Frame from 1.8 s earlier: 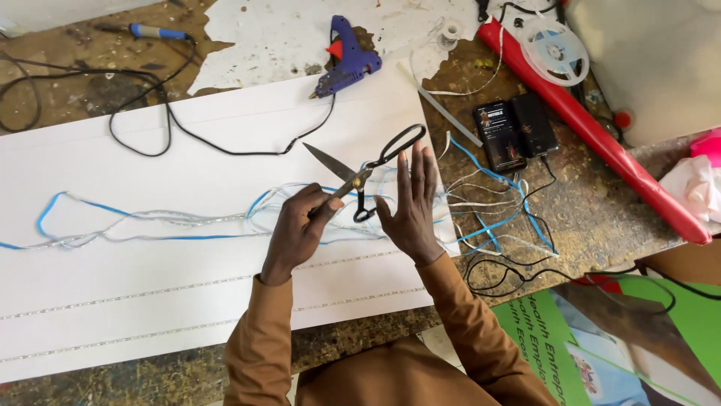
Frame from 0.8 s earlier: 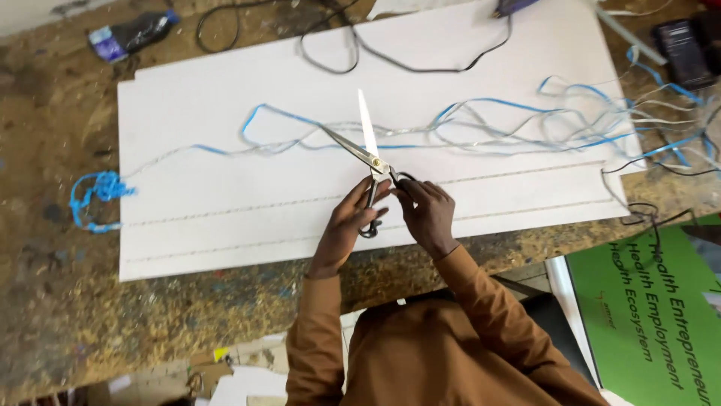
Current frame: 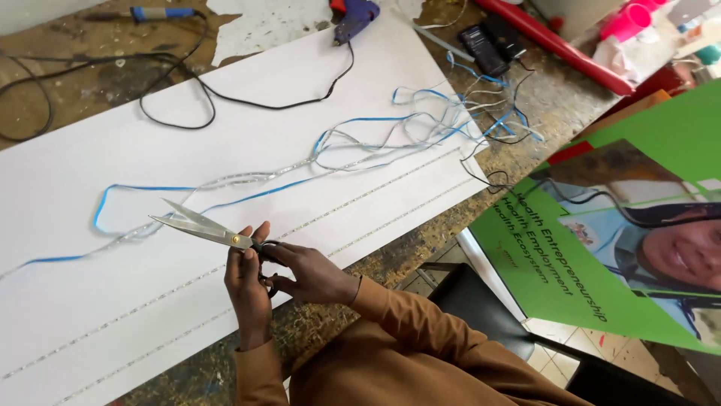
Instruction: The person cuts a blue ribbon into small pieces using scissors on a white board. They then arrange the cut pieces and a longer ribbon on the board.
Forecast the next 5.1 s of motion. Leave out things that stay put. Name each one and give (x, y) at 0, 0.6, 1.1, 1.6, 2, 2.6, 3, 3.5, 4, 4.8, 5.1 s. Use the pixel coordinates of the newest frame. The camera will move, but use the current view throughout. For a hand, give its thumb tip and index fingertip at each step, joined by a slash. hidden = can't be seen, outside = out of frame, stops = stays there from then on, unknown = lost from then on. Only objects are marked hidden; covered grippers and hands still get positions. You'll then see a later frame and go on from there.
black-handled metal scissors: (238, 240) (170, 302) (258, 249) (448, 174) (498, 157) (311, 228) (166, 298) (102, 316) (22, 404) outside outside
long white and blue LED strip ribbon: (304, 165) (304, 165) (304, 165) (304, 165) (304, 165) (304, 165) (304, 165) (304, 165) (304, 165) (128, 242) (123, 238)
left hand: (248, 249)/(249, 228) (179, 313)/(186, 284) (275, 260)/(273, 238) (452, 189)/(450, 174) (490, 184)/(488, 168) (326, 237)/(329, 210) (187, 330)/(192, 294) (113, 333)/(123, 304) outside outside outside
right hand: (268, 282)/(256, 248) (193, 349)/(192, 314) (273, 292)/(275, 265) (459, 206)/(462, 182) (504, 194)/(514, 174) (329, 267)/(320, 238) (194, 336)/(188, 324) (132, 346)/(134, 341) outside outside outside

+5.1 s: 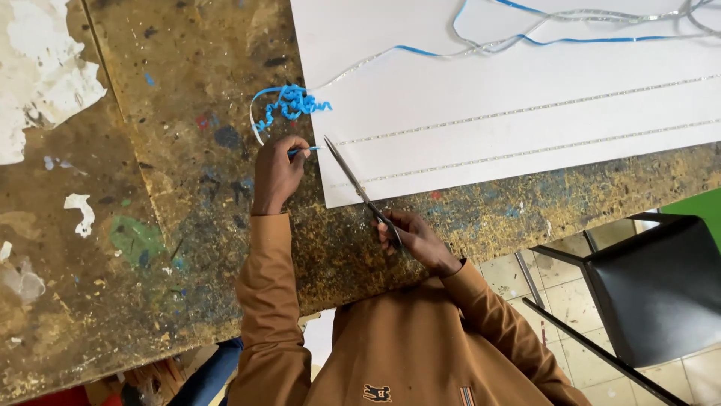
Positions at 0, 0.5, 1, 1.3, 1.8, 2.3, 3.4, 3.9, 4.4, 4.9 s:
black-handled metal scissors: (362, 193) (359, 190) (360, 190) (359, 197) (354, 203) (344, 200) (339, 197) stops
long white and blue LED strip ribbon: (530, 28) (571, 16) (567, 24) (566, 26) (561, 25) stops
curly blue backing ribbon bunch: (291, 103) (291, 103) (289, 119) stops
left hand: (306, 148)/(307, 147) (287, 154)/(289, 153) (286, 165)/(286, 130) (310, 143)/(312, 141) (314, 145)/(314, 147) (314, 148)/(315, 151) stops
right hand: (377, 226)/(373, 229) (375, 224)/(373, 226) (374, 225)/(372, 229) (373, 231)/(372, 239) (368, 231)/(360, 244) (358, 223)/(347, 234) (345, 224)/(341, 235) (347, 221)/(342, 234) stops

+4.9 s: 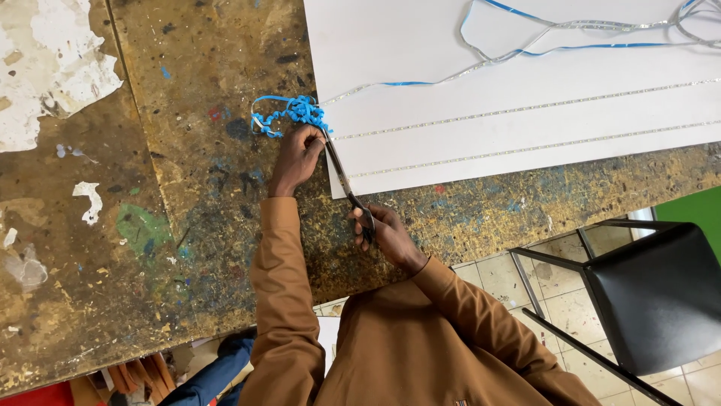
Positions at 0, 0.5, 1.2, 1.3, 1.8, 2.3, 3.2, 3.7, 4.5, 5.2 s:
black-handled metal scissors: (346, 187) (366, 177) (373, 207) (368, 205) (362, 216) stops
long white and blue LED strip ribbon: (555, 26) (561, 22) (566, 23) (562, 22) (560, 19) (554, 15) (553, 25) (570, 29) (630, 11) (653, 13)
curly blue backing ribbon bunch: (300, 112) (297, 109) (296, 111) (292, 111) (293, 111) (294, 112) (278, 106) (321, 130) (459, 131) (558, 123)
left hand: (320, 139)/(322, 147) (313, 127)/(307, 135) (321, 137)/(317, 129) (324, 139)/(321, 132) (327, 136)/(329, 140) (319, 141)/(329, 139) (333, 110)/(338, 111) (324, 149)/(319, 146) (277, 110)/(282, 114) (496, 144)/(480, 125)
right hand: (355, 210)/(349, 219) (372, 217)/(371, 216) (415, 228)/(401, 217) (411, 228)/(397, 218) (358, 178)/(357, 174) (340, 140)/(337, 137) (352, 143)/(340, 128) (383, 178)/(379, 187) (585, 97)/(572, 100) (544, 142)/(530, 129)

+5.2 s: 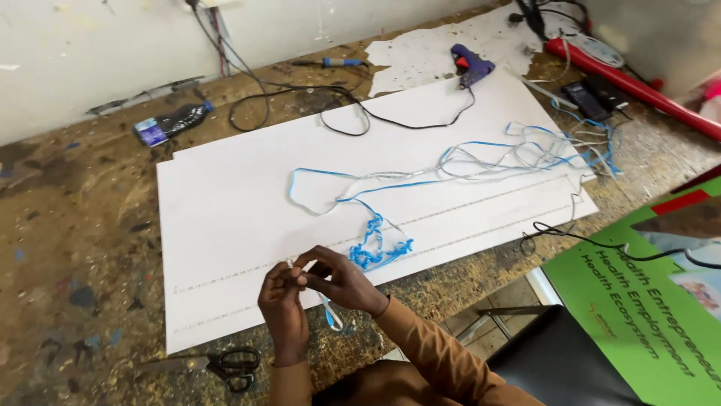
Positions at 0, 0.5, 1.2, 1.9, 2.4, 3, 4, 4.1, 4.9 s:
long white and blue LED strip ribbon: (372, 176) (357, 182) (343, 179) (299, 192) (319, 186) (339, 185) (353, 183) (355, 181) (361, 177)
left hand: (302, 277)/(287, 263) (271, 257)/(266, 257) (225, 259)/(217, 258) (163, 248)/(159, 242) (153, 239)/(134, 224) (154, 249)/(156, 243) (171, 240)/(160, 243) (172, 242)/(161, 244) (170, 245)/(167, 244)
right hand: (299, 280)/(296, 269) (296, 268)/(293, 262) (297, 266)/(295, 270) (194, 255)/(188, 222) (190, 225)/(193, 230) (190, 240)/(192, 243) (188, 242)/(196, 241) (197, 238)/(205, 237) (292, 209)/(300, 213)

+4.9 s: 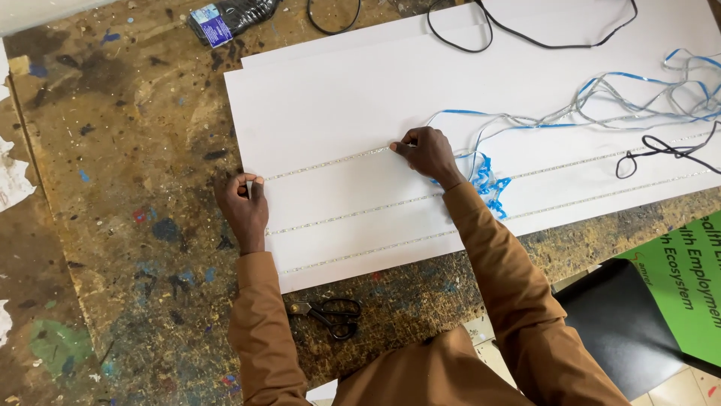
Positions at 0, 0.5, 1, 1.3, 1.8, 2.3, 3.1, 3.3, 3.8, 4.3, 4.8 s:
long white and blue LED strip ribbon: (496, 117) (495, 119) (500, 123) (520, 121) (562, 121) (643, 97) (669, 71) (690, 72) outside (709, 104) outside
curly blue backing ribbon bunch: (484, 186) (484, 186) (484, 186) (474, 189) (532, 165) (675, 121) (643, 96) (658, 88) outside outside outside
left hand: (257, 180)/(254, 179) (263, 184)/(270, 174) (311, 191)/(293, 176) (313, 196)/(285, 181) (426, 179)/(415, 171) (650, 125)/(620, 94) (663, 69)/(664, 57) (688, 67)/(695, 58) (715, 85)/outside (702, 98)/outside outside
right hand: (394, 147)/(401, 151) (394, 146)/(400, 150) (395, 147)/(401, 152) (439, 146)/(437, 145) (584, 114)/(577, 121) (700, 82)/(693, 87) outside outside outside outside outside

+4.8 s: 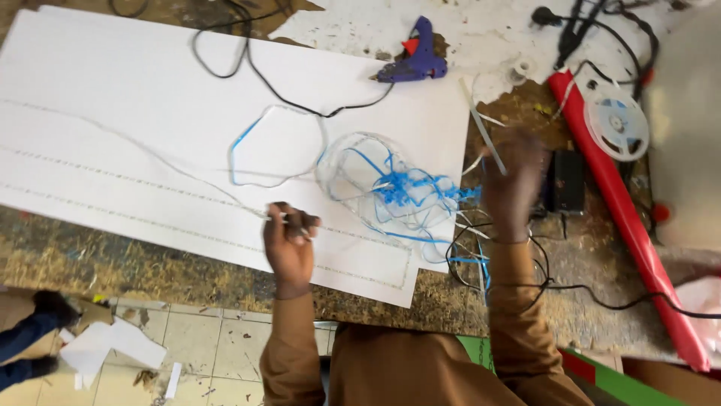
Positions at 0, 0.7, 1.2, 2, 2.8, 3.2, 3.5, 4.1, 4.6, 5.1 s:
long white and blue LED strip ribbon: (284, 219) (311, 203) (322, 200) (374, 196) (387, 195) (383, 198) (385, 200) (387, 198) stops
curly blue backing ribbon bunch: (411, 188) (479, 252) (474, 263) stops
left hand: (267, 209)/(290, 213) (312, 196)/(323, 192) (321, 188)/(329, 179) (370, 206)/(362, 195) (359, 204)/(357, 193) (380, 195)/(380, 189) (385, 192)/(383, 192) (383, 192)/(385, 186) (393, 192)/(388, 199) (396, 195)/(389, 200)
right hand: (481, 147)/(494, 145) (492, 218)/(496, 219) (352, 209)/(348, 192) (394, 200)/(390, 200) (414, 203)/(406, 199) (416, 200)/(404, 198) (418, 204)/(410, 198) (427, 205)/(421, 200) (434, 210)/(423, 210) (406, 203)/(403, 201)

